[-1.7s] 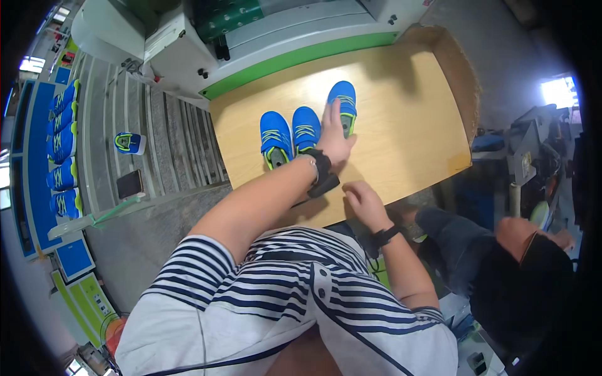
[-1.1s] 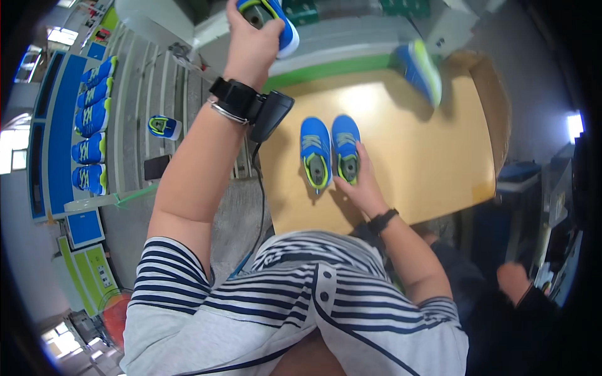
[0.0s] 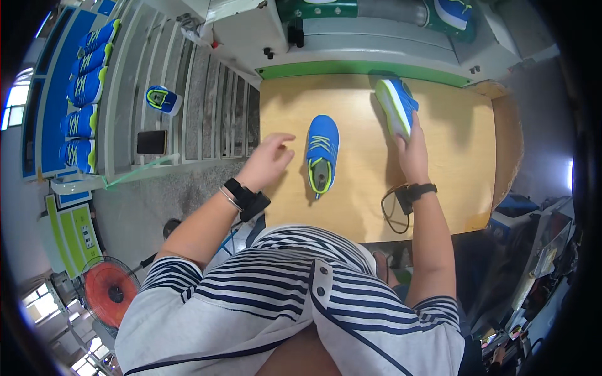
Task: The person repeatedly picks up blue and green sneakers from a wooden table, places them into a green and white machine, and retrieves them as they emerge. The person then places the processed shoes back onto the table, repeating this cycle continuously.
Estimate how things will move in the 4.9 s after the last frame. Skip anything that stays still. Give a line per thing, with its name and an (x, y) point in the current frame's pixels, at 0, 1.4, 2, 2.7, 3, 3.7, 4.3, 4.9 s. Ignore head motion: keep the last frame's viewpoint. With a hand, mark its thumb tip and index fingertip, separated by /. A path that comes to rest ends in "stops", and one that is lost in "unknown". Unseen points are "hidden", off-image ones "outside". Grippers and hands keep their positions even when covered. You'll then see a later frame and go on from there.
blue and green sneaker: (322, 153) (327, 174) (323, 179) stops
blue and green sneaker: (396, 107) (362, 182) (346, 185) stops
blue and green sneaker: hidden hidden (387, 126) (397, 180) (406, 186) (367, 191) stops
left hand: (293, 153)/(293, 137) (330, 195)/(314, 162) (309, 155)/(303, 148) (364, 191)/(390, 156) (393, 217)/(392, 189) (346, 185)/(359, 162) (360, 175)/(370, 150) (362, 178)/(372, 153)
right hand: (396, 136)/(414, 112) (351, 203)/(376, 176) (414, 134)/(442, 119) (423, 158)/(419, 136) (411, 191)/(425, 173) (349, 232)/(370, 224) (268, 284)/(268, 284) (285, 283)/(283, 284)

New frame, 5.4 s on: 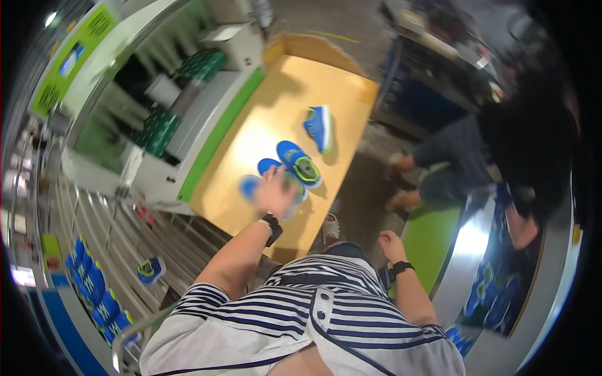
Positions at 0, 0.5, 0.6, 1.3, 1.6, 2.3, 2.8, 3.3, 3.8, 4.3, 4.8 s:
blue and green sneaker: (318, 128) (312, 126) (315, 121) (323, 143) (305, 152) (302, 157) (304, 163) stops
blue and green sneaker: hidden hidden hidden hidden hidden (253, 96) (252, 113) (282, 116) (320, 122) (328, 153) (327, 154)
left hand: (292, 184)/(280, 168) (293, 192)/(279, 174) (292, 192)/(278, 174) (293, 192)/(278, 177) (288, 187)/(278, 180) (281, 192)/(271, 188) (282, 194)/(273, 191) (284, 191)/(273, 187) stops
right hand: (378, 239)/(381, 234) (319, 147)/(329, 128) (331, 131)/(335, 115) (330, 159)/(322, 137) (319, 169)/(304, 150) (315, 178)/(302, 153) (274, 116)/(264, 96) (306, 118)/(298, 102) (321, 126)/(325, 110) (336, 159)/(333, 137) (333, 163)/(334, 139)

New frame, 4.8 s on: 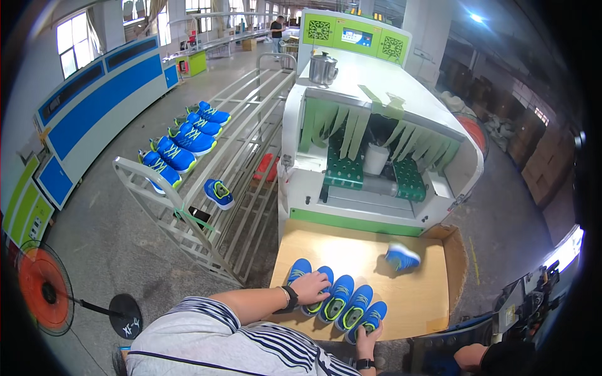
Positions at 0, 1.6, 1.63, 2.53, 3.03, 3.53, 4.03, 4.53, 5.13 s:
blue and green sneaker: (355, 308) (355, 308) (355, 308) (355, 308) (355, 308) (355, 308) (355, 308) (360, 308) (399, 260)
blue and green sneaker: (367, 322) (371, 320) (371, 320) (387, 277) (359, 257) stops
blue and green sneaker: hidden hidden hidden hidden (407, 252) (400, 249) (392, 254) (358, 235) (362, 165)
left hand: (328, 296)/(328, 287) (329, 299)/(335, 291) (330, 299)/(336, 291) (333, 308)/(338, 297) (300, 300)/(308, 285) (296, 301)/(303, 289) (336, 295)/(336, 265) (355, 258)/(357, 228) (363, 176)/(356, 150)
right hand: (360, 329)/(381, 322) (356, 272)/(363, 263) (361, 283)/(370, 270) (381, 289)/(397, 275) (350, 268)/(365, 251) (398, 248)/(394, 258) (400, 254)/(408, 255) (358, 316)/(380, 302) (401, 273)/(415, 263)

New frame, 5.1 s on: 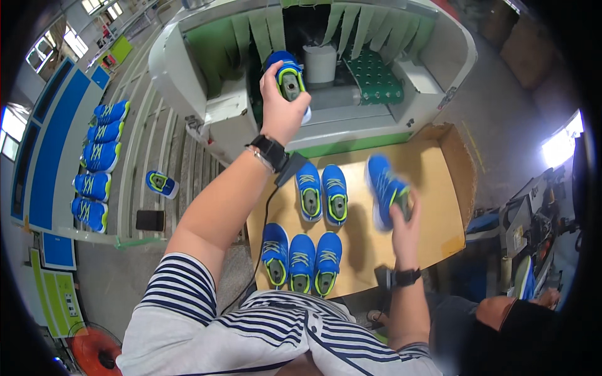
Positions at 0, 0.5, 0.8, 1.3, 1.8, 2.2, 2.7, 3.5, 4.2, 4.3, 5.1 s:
blue and green sneaker: (387, 192) (362, 64) (362, 64) hidden hidden hidden hidden hidden hidden hidden hidden
blue and green sneaker: hidden (395, 145) (384, 217) (393, 250) (411, 259) (368, 265) (351, 258) (346, 258) stops
left hand: (300, 93)/(277, 64) (301, 200)/(298, 168) (291, 258)/(291, 241) (288, 252)/(289, 238) (288, 248)/(289, 236) (300, 266)/(308, 244) (303, 265)/(308, 243) (306, 251)/(309, 233) stops
right hand: (394, 207)/(409, 187) (353, 108)/(378, 85) (368, 215)/(383, 193) (394, 258)/(404, 245) (408, 264)/(421, 262) (352, 282)/(379, 263) (336, 280)/(359, 271) (266, 347)/(266, 347) (268, 354)/(266, 356) stops

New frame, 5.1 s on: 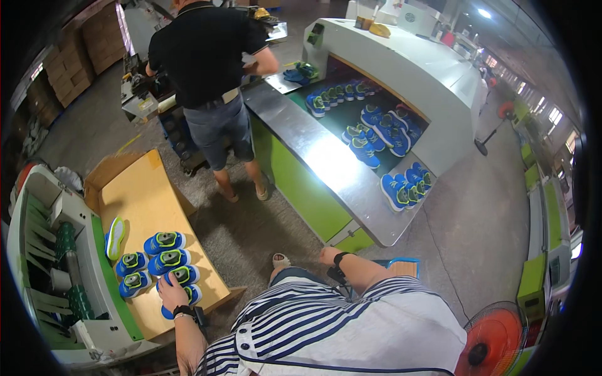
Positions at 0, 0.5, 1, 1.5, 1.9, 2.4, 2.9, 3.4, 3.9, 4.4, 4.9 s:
blue and green sneaker: (131, 263) (131, 263) (131, 263) (131, 263) (131, 263) (131, 263) (122, 257) (113, 251) (54, 251) stops
blue and green sneaker: (117, 238) (117, 238) (117, 238) (117, 238) (117, 238) (117, 238) (117, 238) (117, 238) (117, 238) (121, 264) (141, 313)
blue and green sneaker: hidden hidden (114, 203) (114, 203) (114, 203) (112, 203) (90, 258) (65, 300) (59, 296) stops
left hand: (171, 274)/(164, 277) (172, 273)/(165, 276) (177, 270)/(167, 272) (181, 272)/(169, 275) (185, 276)/(171, 278) (188, 277)/(174, 279) (111, 254)/(90, 268) (71, 294)/(63, 310) (127, 298)/(110, 307) (130, 296)/(128, 305) (138, 307)/(138, 323)
right hand: (319, 261)/(324, 261) (319, 265)/(324, 262) (328, 261)/(330, 259) (277, 231)/(276, 229) (150, 217)/(144, 219) (128, 212)/(112, 196) (132, 255)/(109, 243) (118, 246)/(107, 237) (79, 248)/(62, 228) (133, 244)/(121, 243) (143, 232)/(134, 228)

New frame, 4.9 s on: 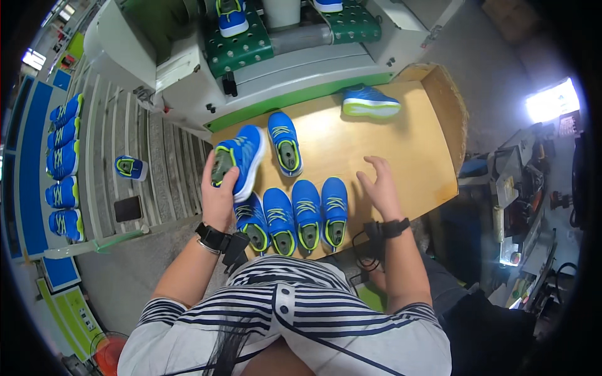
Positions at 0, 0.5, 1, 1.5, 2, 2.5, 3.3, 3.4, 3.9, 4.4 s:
blue and green sneaker: (285, 143) (285, 143) (285, 143) (323, 107) outside outside outside outside hidden hidden
blue and green sneaker: (239, 163) (255, 156) stops
blue and green sneaker: (370, 102) (362, 104) (243, 104) (221, 24) (228, 9) (228, 9) (228, 9) (228, 9) hidden hidden
blue and green sneaker: hidden hidden hidden hidden hidden hidden (410, 103) (410, 103) (327, 161) (242, 29)
left hand: (242, 170)/(224, 151) (249, 167)/(233, 149) (236, 100)/(248, 85) (249, 32)/(205, 22) (259, 69)/(230, 42) (286, 217)/(283, 198) (284, 219)/(281, 201) (283, 220)/(280, 202) (294, 160)/(298, 151) (265, 37)/(219, 23)
right hand: (359, 175)/(367, 157) (379, 128)/(392, 113) (293, 143)/(307, 102) (337, 118)/(351, 88) (348, 41)/(366, 12) (325, 238)/(340, 203) (416, 125)/(438, 109) (415, 122)/(437, 110) (350, 178)/(356, 153) (328, 236)/(347, 200)

